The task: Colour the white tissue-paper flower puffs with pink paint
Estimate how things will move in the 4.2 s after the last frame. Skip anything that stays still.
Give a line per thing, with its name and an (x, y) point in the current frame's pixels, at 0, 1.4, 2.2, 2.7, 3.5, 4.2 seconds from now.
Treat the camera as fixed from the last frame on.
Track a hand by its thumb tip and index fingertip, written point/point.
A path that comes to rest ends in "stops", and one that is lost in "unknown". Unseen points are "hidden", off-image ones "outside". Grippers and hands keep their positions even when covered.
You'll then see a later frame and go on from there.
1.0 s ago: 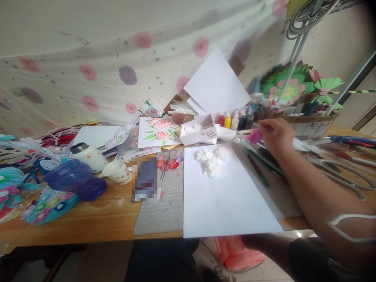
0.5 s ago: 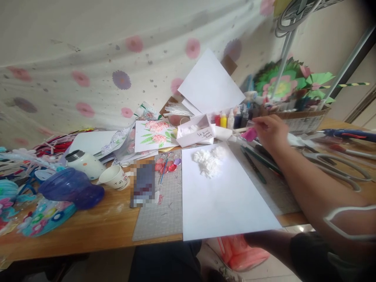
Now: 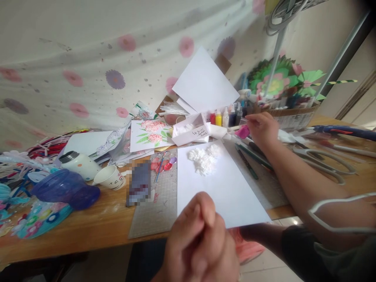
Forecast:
small plastic bag of pink clay: (243, 131) (239, 132) (234, 145) (236, 147) (236, 146) (246, 143)
left hand: (201, 206)/(206, 219) (252, 255)/(244, 267) (208, 258)/(209, 238) (206, 258)/(221, 273) (220, 266)/(233, 281) (199, 275)/(202, 249)
right hand: (249, 121)/(245, 118) (247, 122)/(240, 119) (241, 136)/(234, 133) (242, 138)/(236, 136) (244, 137)/(237, 134) (250, 127)/(242, 127)

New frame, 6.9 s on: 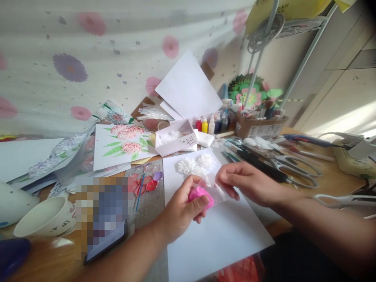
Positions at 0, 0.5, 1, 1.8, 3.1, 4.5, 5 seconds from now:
small plastic bag of pink clay: (204, 196) (207, 196) (203, 194) (198, 188) (202, 188) (201, 193) (200, 192)
left hand: (209, 194)/(207, 191) (202, 187)/(196, 188) (219, 208)/(211, 209) (202, 192)/(199, 208) (206, 192)/(208, 180) (203, 191)/(194, 195) (202, 186)/(198, 186)
right hand: (220, 177)/(226, 191) (216, 191)/(223, 197) (201, 202)/(211, 208) (214, 194)/(203, 196) (212, 197)/(203, 185) (211, 200)/(202, 192) (220, 194)/(213, 192)

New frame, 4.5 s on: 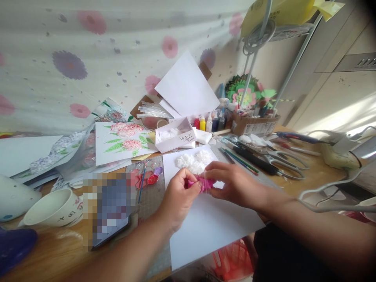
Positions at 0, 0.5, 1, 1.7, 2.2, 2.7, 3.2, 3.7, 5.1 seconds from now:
small plastic bag of pink clay: (200, 183) (199, 182) (195, 175) (195, 175) (196, 174) (197, 181) (196, 177) (195, 176) (230, 142)
lump of pink clay: hidden (215, 179) (232, 164) (238, 165) (232, 166) (222, 177) (228, 165) (235, 167) hidden
left hand: (201, 182)/(193, 186) (201, 176)/(197, 177) (192, 168)/(189, 172) (191, 167)/(188, 165) (192, 168)/(190, 166) (200, 175)/(197, 171) (199, 172)/(195, 170) (196, 170)/(191, 170) (197, 171)/(196, 172)
right hand: (209, 189)/(201, 183) (217, 184)/(211, 182) (227, 169)/(226, 166) (231, 159)/(237, 158) (216, 170)/(213, 168) (209, 180)/(202, 176) (219, 166)/(222, 169) (227, 161)/(233, 157) (240, 132)/(238, 136)

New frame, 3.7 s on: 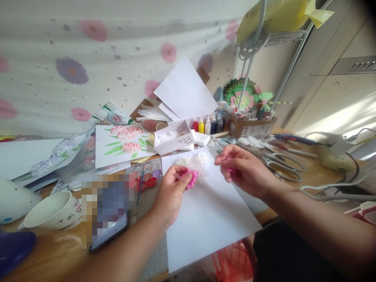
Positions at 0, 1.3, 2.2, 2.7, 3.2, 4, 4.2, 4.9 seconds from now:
small plastic bag of pink clay: (192, 179) (225, 145) stops
lump of pink clay: (230, 170) hidden hidden hidden hidden (198, 179) (197, 180) (191, 175)
left hand: (192, 172)/(188, 172) (194, 174)/(193, 175) (155, 178)/(163, 159) (174, 172)/(178, 158) unknown
right hand: (222, 164)/(228, 160) (237, 135)/(235, 138) (149, 266)/(137, 199) (150, 235)/(144, 177) (159, 229)/(154, 171) (198, 183)/(193, 164) (197, 192)/(190, 173) (229, 129)/(230, 132)

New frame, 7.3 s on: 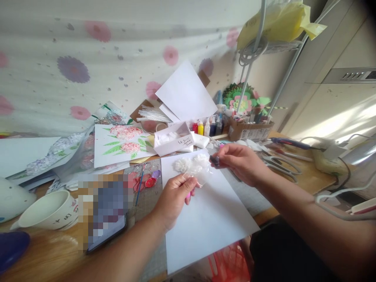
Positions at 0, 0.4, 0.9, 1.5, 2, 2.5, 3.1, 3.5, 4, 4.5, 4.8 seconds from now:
lump of pink clay: (188, 198) (185, 187) (183, 194) (187, 192) (193, 175) (195, 193) (217, 179) (190, 183) (206, 163) (214, 169) (218, 172)
small clear plastic bag: (206, 169) (188, 172) (177, 165) (183, 162) (179, 161) (183, 164) (181, 161) (179, 162) (184, 163) (199, 174) (201, 176)
left hand: (195, 177)/(199, 188) (182, 168)/(192, 172) (176, 167)/(186, 167) (186, 170)/(192, 173) (178, 166)/(185, 164) (184, 171)/(188, 168) (181, 166)/(188, 165) (180, 167)/(189, 164) (184, 169)/(192, 167) (194, 175)/(199, 174) (196, 180)/(202, 182)
right hand: (216, 157)/(219, 160) (201, 181)/(199, 184) (182, 201)/(175, 187) (188, 191)/(188, 194) (193, 176)/(191, 175) (192, 194)/(194, 196) (209, 166)/(201, 167) (189, 194)/(188, 179) (206, 165)/(203, 169) (217, 169)/(208, 170) (218, 171)/(205, 169)

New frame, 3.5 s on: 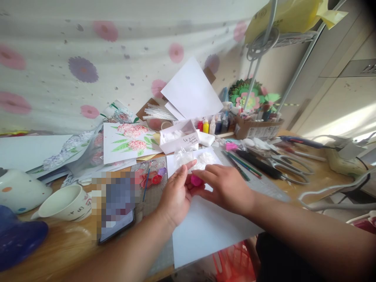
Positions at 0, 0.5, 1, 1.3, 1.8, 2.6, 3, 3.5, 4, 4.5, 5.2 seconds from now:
lump of pink clay: (196, 180) (214, 160) (221, 166) (226, 169) (224, 167) (206, 170) (205, 178) (205, 177) (208, 190) (200, 195) (202, 207)
small clear plastic bag: (186, 159) (190, 161) (206, 172) (207, 174) (209, 175) (201, 175) (206, 187) (205, 189) (208, 196) (201, 196) (202, 202)
left hand: (186, 164)/(195, 161) (191, 166)/(198, 164) (201, 172)/(205, 171) (203, 178)/(208, 179) (205, 180)/(210, 184) (204, 176)/(209, 175) (206, 179)/(213, 178) (201, 173)/(210, 181) (205, 176)/(215, 181) (203, 175)/(210, 178) (204, 177)/(212, 181)
right hand: (196, 191)/(194, 177) (214, 163)/(210, 166) (225, 167)/(215, 167) (226, 168)/(213, 166) (219, 171)/(228, 166) (220, 178)/(209, 170) (216, 187)/(207, 179) (211, 184)/(203, 172) (214, 191)/(203, 190) (214, 204)/(202, 198) (213, 218)/(206, 214)

